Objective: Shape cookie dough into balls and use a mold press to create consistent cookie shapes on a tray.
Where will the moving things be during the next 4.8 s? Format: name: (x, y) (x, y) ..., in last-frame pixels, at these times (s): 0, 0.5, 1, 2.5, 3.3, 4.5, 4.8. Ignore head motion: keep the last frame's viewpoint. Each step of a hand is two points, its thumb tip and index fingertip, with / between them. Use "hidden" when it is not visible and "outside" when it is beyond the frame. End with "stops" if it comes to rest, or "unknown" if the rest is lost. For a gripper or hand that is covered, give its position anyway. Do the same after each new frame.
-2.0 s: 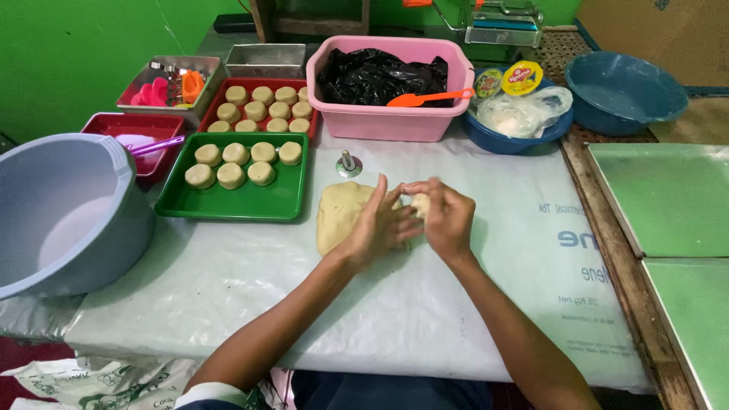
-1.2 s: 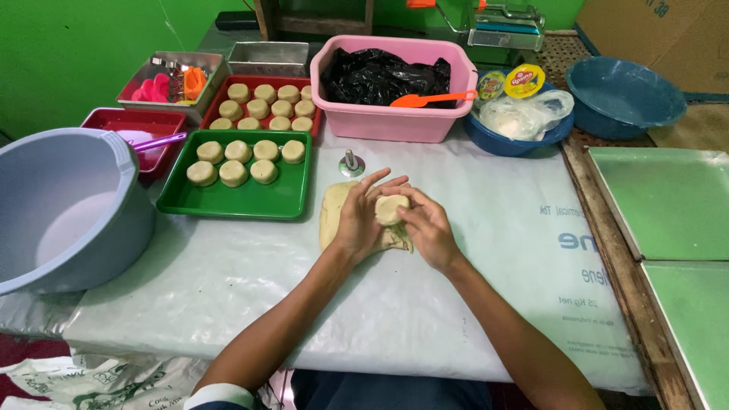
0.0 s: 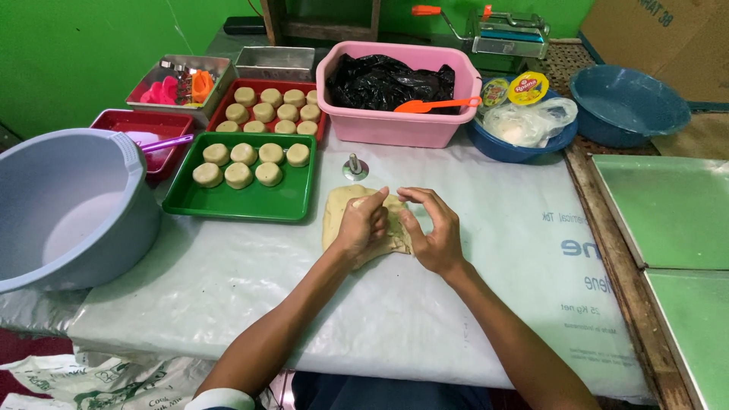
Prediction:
small ball of cookie dough: (390, 208) (399, 207) hidden (385, 227) (377, 222) (387, 225) (387, 224)
left hand: (385, 185)/(369, 220) (366, 179)/(409, 197) (384, 195)/(432, 222) (388, 198)/(382, 241) (371, 189)/(388, 201) (390, 205)/(397, 196) (385, 202)/(395, 198)
right hand: (402, 208)/(398, 191) (391, 224)/(392, 194) (422, 196)/(425, 235) (402, 218)/(393, 191) (392, 218)/(388, 199) (396, 211)/(393, 193) (393, 217)/(392, 193)

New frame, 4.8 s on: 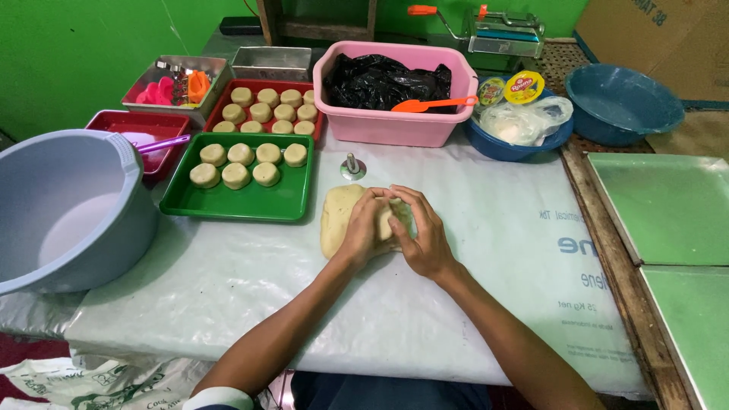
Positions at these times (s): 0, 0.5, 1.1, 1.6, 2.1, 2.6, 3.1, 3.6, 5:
small ball of cookie dough: (384, 223) (407, 215) (437, 215) (374, 215) (376, 214) (368, 213) (378, 216) (374, 218) (363, 215)
left hand: (382, 201)/(391, 197) (358, 180)/(399, 187) (373, 192)/(398, 185) (390, 201)/(394, 181) (399, 203)/(404, 191) (365, 186)/(379, 208) (380, 195)/(385, 216) (376, 192)/(386, 208) (361, 181)/(365, 219)
right hand: (390, 216)/(389, 192) (396, 209)/(391, 194) (439, 183)/(426, 220) (357, 257)/(381, 192) (413, 207)/(429, 162) (391, 248)/(386, 237) (396, 241)/(391, 240) (395, 214)/(390, 209) (401, 208)/(399, 207)

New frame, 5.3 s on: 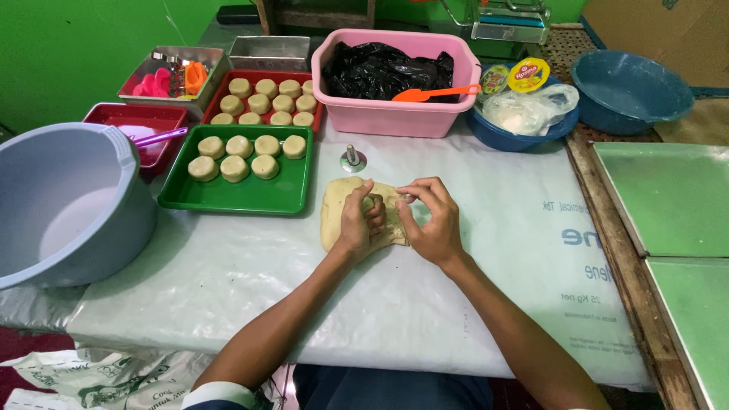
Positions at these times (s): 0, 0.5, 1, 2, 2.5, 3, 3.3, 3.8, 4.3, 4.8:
small ball of cookie dough: (368, 206) (401, 197) (401, 208) (462, 197) (412, 198) (390, 225) (381, 215) (376, 212) (395, 207) (448, 208)
left hand: (366, 176)/(368, 214) (406, 198)/(403, 175) (406, 201)/(403, 179) (371, 178)/(409, 193) (387, 180)/(397, 172) (400, 185)/(412, 217) (380, 173)/(395, 209) (376, 177)/(374, 226) (359, 173)/(404, 190) (367, 179)/(418, 204)
right hand: (398, 200)/(396, 193) (395, 209)/(400, 178) (385, 217)/(391, 180) (447, 168)/(443, 210) (416, 185)/(402, 170) (398, 203)/(399, 174) (409, 198)/(401, 174) (397, 209)/(386, 192) (383, 219)/(386, 186) (430, 182)/(431, 209)

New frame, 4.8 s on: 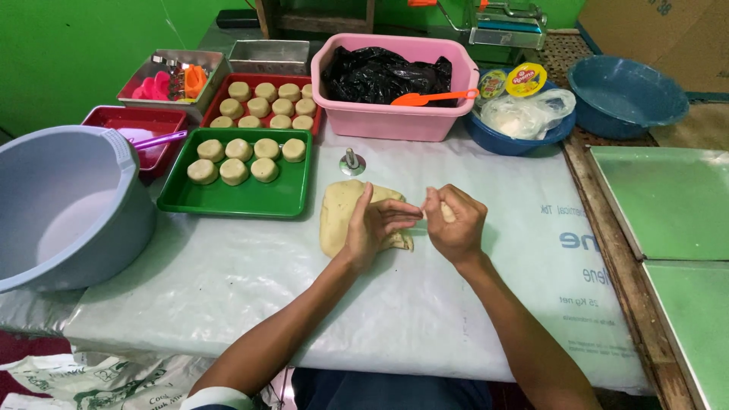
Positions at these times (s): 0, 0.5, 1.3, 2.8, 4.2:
small ball of cookie dough: (445, 212) (377, 220) (371, 220) (409, 224) (407, 222)
left hand: (365, 183)/(415, 208) (363, 181)/(402, 181) (370, 182)/(386, 223) (387, 178)/(430, 194) (387, 243)/(394, 163)
right hand: (427, 186)/(429, 212) (359, 245)/(366, 203) (414, 198)/(412, 165) (396, 214)/(397, 203) (425, 191)/(403, 166)

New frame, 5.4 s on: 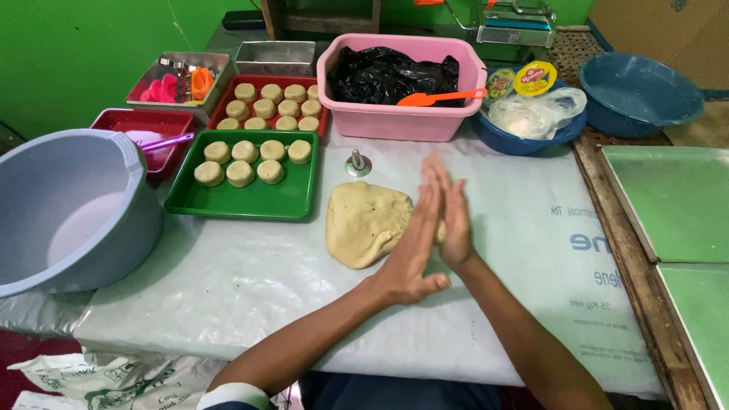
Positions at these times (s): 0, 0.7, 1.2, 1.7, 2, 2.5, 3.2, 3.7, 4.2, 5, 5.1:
small ball of cookie dough: (440, 230) (439, 231) (439, 232) (414, 223) (416, 231) (398, 223) (409, 203) (407, 204) (413, 213) stops
left hand: (449, 286)/(438, 185) (440, 287)/(421, 178) (457, 299)/(430, 183) (422, 243)/(398, 153) (418, 266)/(406, 164) (376, 185)/(384, 160) (421, 198)/(420, 196) (421, 209)/(420, 207) (421, 218)/(423, 218) (428, 224)/(415, 185) (428, 220)/(411, 176)
right hand: (466, 183)/(435, 157) (430, 273)/(425, 206) (481, 192)/(447, 145) (465, 195)/(417, 156) (440, 203)/(419, 164) (391, 250)/(379, 194) (398, 209)/(403, 182) (394, 217)/(401, 184) (400, 225)/(397, 185) (400, 220)/(404, 211) (397, 222)/(404, 208)

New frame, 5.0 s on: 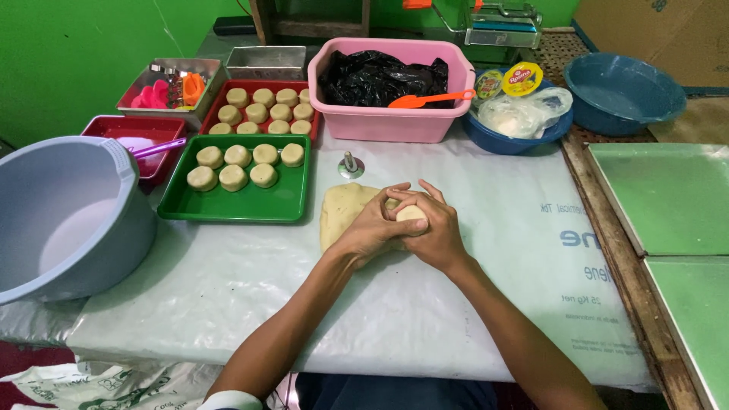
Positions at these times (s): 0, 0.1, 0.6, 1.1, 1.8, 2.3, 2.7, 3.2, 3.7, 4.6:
small ball of cookie dough: (411, 219) (410, 218) (414, 218) (418, 217) (401, 206) (391, 206) stops
left hand: (421, 225)/(408, 186) (421, 221)/(404, 177) (412, 211)/(390, 174) (424, 228)/(399, 173) (406, 197)/(395, 169) (426, 221)/(417, 185) (424, 224)/(415, 214) (419, 230)/(413, 220) stops
right hand: (393, 221)/(397, 213) (391, 223)/(398, 209) (391, 223)/(398, 210) (393, 223)/(397, 210) (385, 226)/(391, 181) (390, 215)/(386, 192) (397, 219)/(387, 194) (399, 216)/(385, 200) stops

